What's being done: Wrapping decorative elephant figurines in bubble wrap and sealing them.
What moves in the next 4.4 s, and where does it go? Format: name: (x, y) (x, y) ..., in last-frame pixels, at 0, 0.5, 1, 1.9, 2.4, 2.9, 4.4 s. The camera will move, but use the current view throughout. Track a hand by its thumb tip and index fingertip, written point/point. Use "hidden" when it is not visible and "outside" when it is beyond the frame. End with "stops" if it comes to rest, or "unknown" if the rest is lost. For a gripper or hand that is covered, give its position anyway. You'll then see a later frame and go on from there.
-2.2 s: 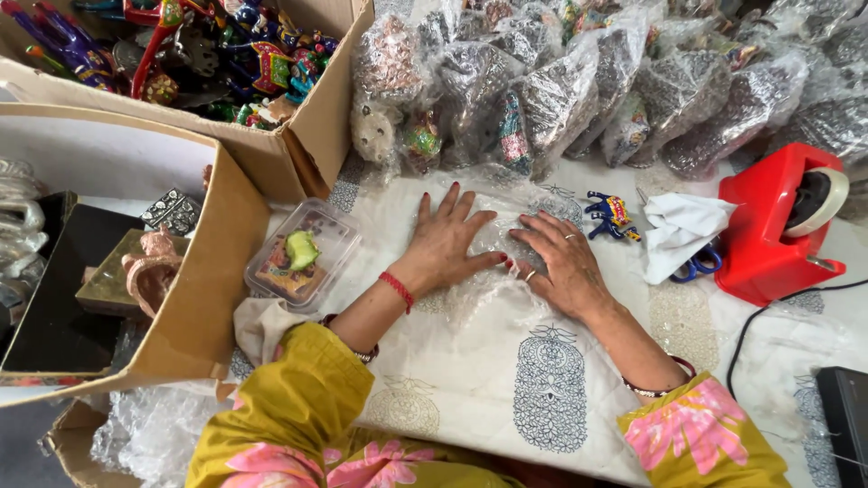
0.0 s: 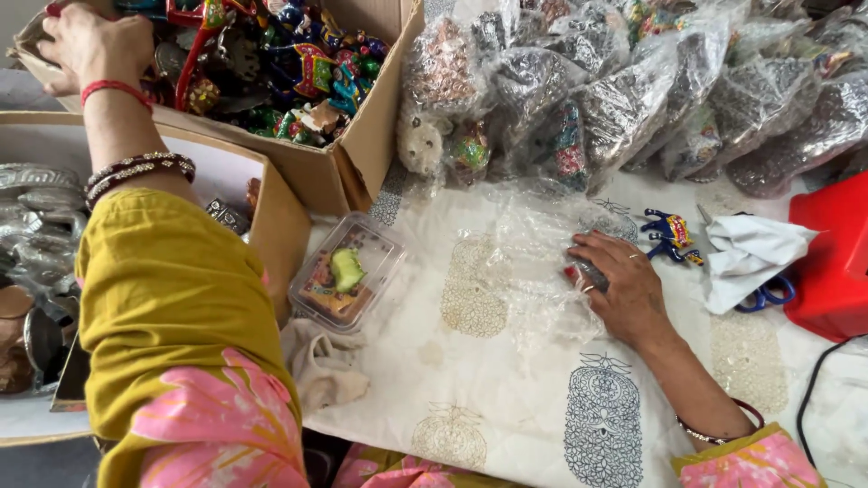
purple painted horse figurine with red saddle: (115, 41) hidden hidden (591, 255) (620, 247) (639, 245) (618, 242)
clear bubble wrap sheet: (542, 260) (547, 256) (536, 261) (551, 282) (586, 279) (611, 280) (598, 293)
right hand: (576, 276)/(572, 249) (581, 276)/(576, 249) (578, 269)/(576, 247) (577, 281)/(589, 234) (629, 238)/(616, 230) (664, 224)/(657, 222) (638, 258)/(649, 230)

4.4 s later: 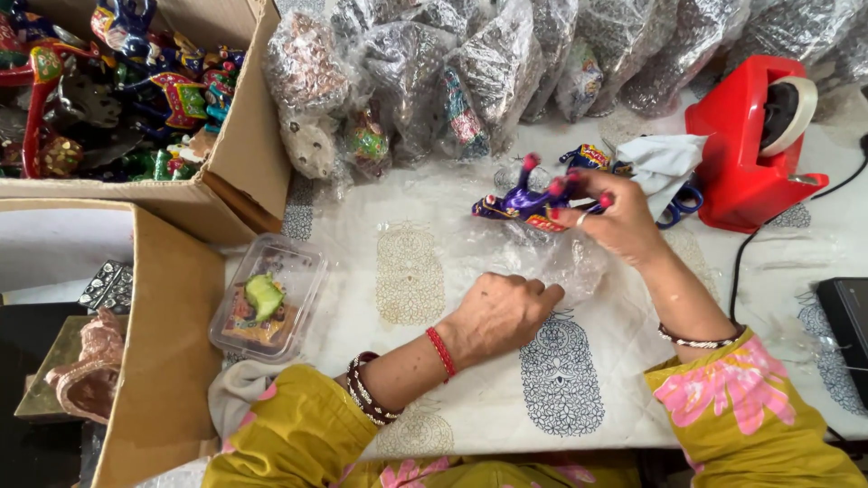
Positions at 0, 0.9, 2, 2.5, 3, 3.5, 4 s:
purple painted horse figurine with red saddle: (534, 206) (556, 180) (544, 199) (505, 222) (503, 238) (513, 239) (546, 204)
clear bubble wrap sheet: (536, 258) (541, 262) (529, 255) (501, 264) (507, 276) (507, 276) (512, 253)
left hand: (536, 308)/(541, 301) (534, 296)/(531, 276) (485, 237)/(471, 196) (440, 184)/(447, 170) (463, 199)/(457, 179) (470, 204)/(468, 186) (464, 196)/(473, 186)
right hand: (562, 214)/(565, 185) (576, 192)/(585, 174) (563, 223)/(563, 184) (529, 234)/(516, 201) (536, 285)/(505, 233) (516, 266)/(508, 213) (541, 233)/(551, 182)

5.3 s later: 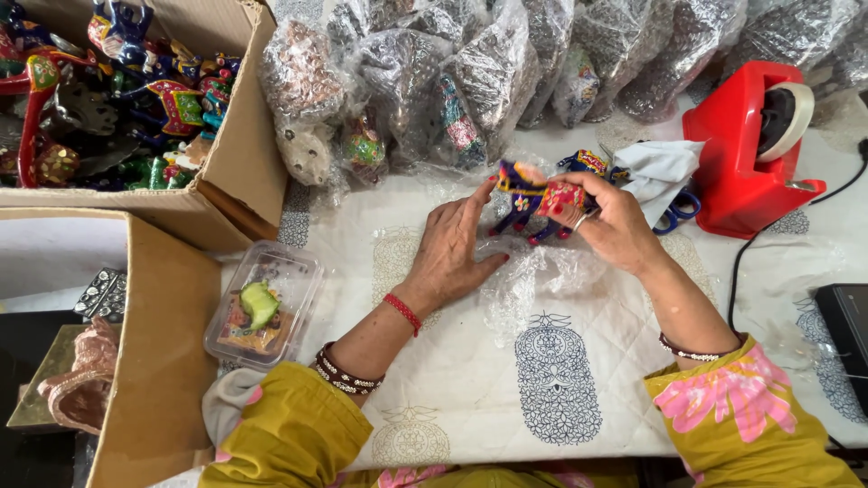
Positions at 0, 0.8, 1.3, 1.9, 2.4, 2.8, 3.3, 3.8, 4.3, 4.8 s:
purple painted horse figurine with red saddle: (545, 198) (566, 183) (562, 179) (534, 195) (519, 211) (525, 200) (532, 197) (571, 183) (555, 204) (556, 205)
clear bubble wrap sheet: (536, 267) (549, 267) (545, 259) (547, 282) stops
left hand: (504, 262)/(488, 179) (525, 281)/(537, 264) (549, 339)/(543, 314) (497, 230)/(489, 202) (502, 225)/(485, 188) (488, 230)/(487, 197) (505, 243)/(501, 199) (537, 281)/(553, 245) (546, 321)/(574, 279) (545, 309)/(558, 276)
right hand: (554, 210)/(554, 183) (599, 190)/(576, 180) (584, 189)/(577, 167) (540, 214)/(544, 182) (539, 217)/(538, 185) (532, 225)/(545, 172) (537, 215)/(560, 160) (556, 206)/(563, 161) (540, 234)/(536, 174) (537, 231)/(532, 177)

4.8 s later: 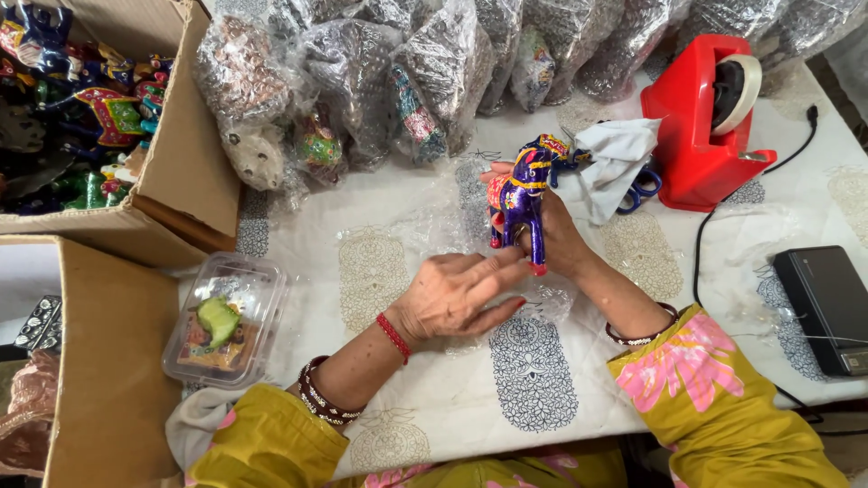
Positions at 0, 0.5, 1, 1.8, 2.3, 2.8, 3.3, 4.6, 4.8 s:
purple painted horse figurine with red saddle: (519, 194) (485, 210) (486, 208) (504, 185) (491, 199) (485, 203) stops
clear bubble wrap sheet: (522, 287) (522, 287) (522, 287) (490, 269) stops
left hand: (515, 300)/(525, 266) (476, 236)/(455, 197) (462, 228)/(451, 204) (436, 246)/(462, 214) (458, 216)/(442, 167) (451, 210)/(441, 170) (448, 204)/(443, 186) (466, 220)/(445, 178) (461, 213)/(445, 180)
right hand: (502, 221)/(493, 167) (500, 222)/(498, 169) (502, 226)/(497, 170) (506, 212)/(523, 161) (503, 220)/(511, 166) (500, 227)/(500, 176) stops

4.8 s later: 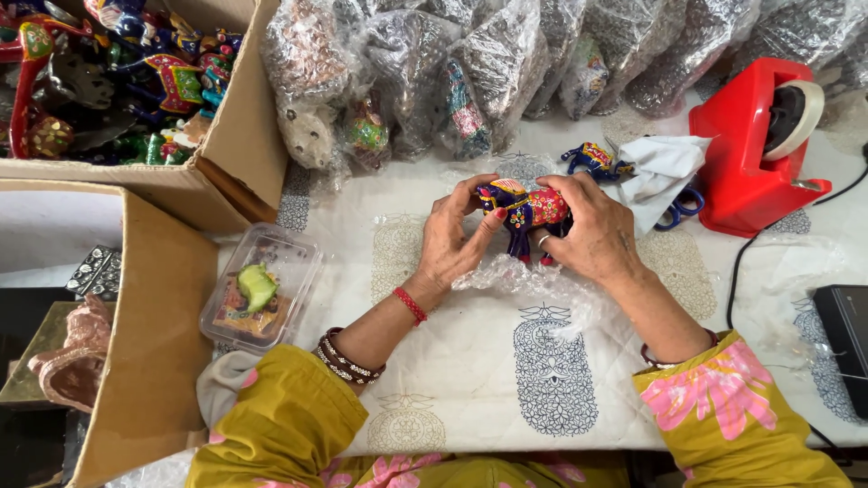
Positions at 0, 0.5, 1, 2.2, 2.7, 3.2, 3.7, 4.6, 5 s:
purple painted horse figurine with red saddle: (526, 207) (527, 212) (532, 217) (617, 147) (561, 193) (548, 206) (531, 218) (511, 231) (509, 232)
clear bubble wrap sheet: (526, 275) (526, 275) (526, 275) (559, 251) (560, 271) (540, 262) (525, 263) (514, 282) (514, 282)
left hand: (504, 212)/(491, 177) (497, 208)/(491, 175) (503, 215)/(496, 181) (534, 297)/(542, 274) (515, 266)/(524, 246) (479, 234)/(481, 202) (462, 210)/(459, 187) (449, 264)/(432, 243) (282, 301)/(227, 307)
right hand: (539, 234)/(543, 181) (544, 225)/(533, 192) (553, 227)/(539, 193) (638, 154)/(639, 130) (565, 210)/(572, 170) (555, 224)/(560, 184) (536, 233)/(543, 198) (517, 238)/(521, 215) (514, 238)/(521, 216)

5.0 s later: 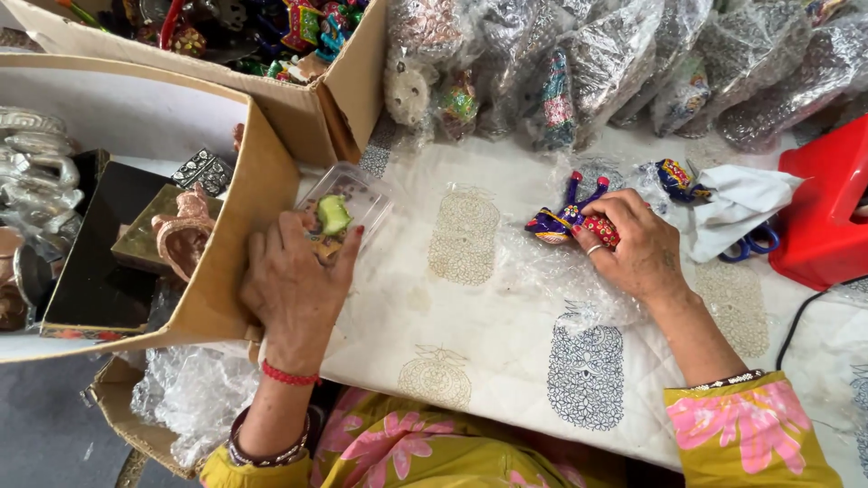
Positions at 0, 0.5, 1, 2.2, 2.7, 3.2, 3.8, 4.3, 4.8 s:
left hand: (354, 232)/(307, 224) (345, 221)/(314, 216) (342, 229)/(334, 200) unknown

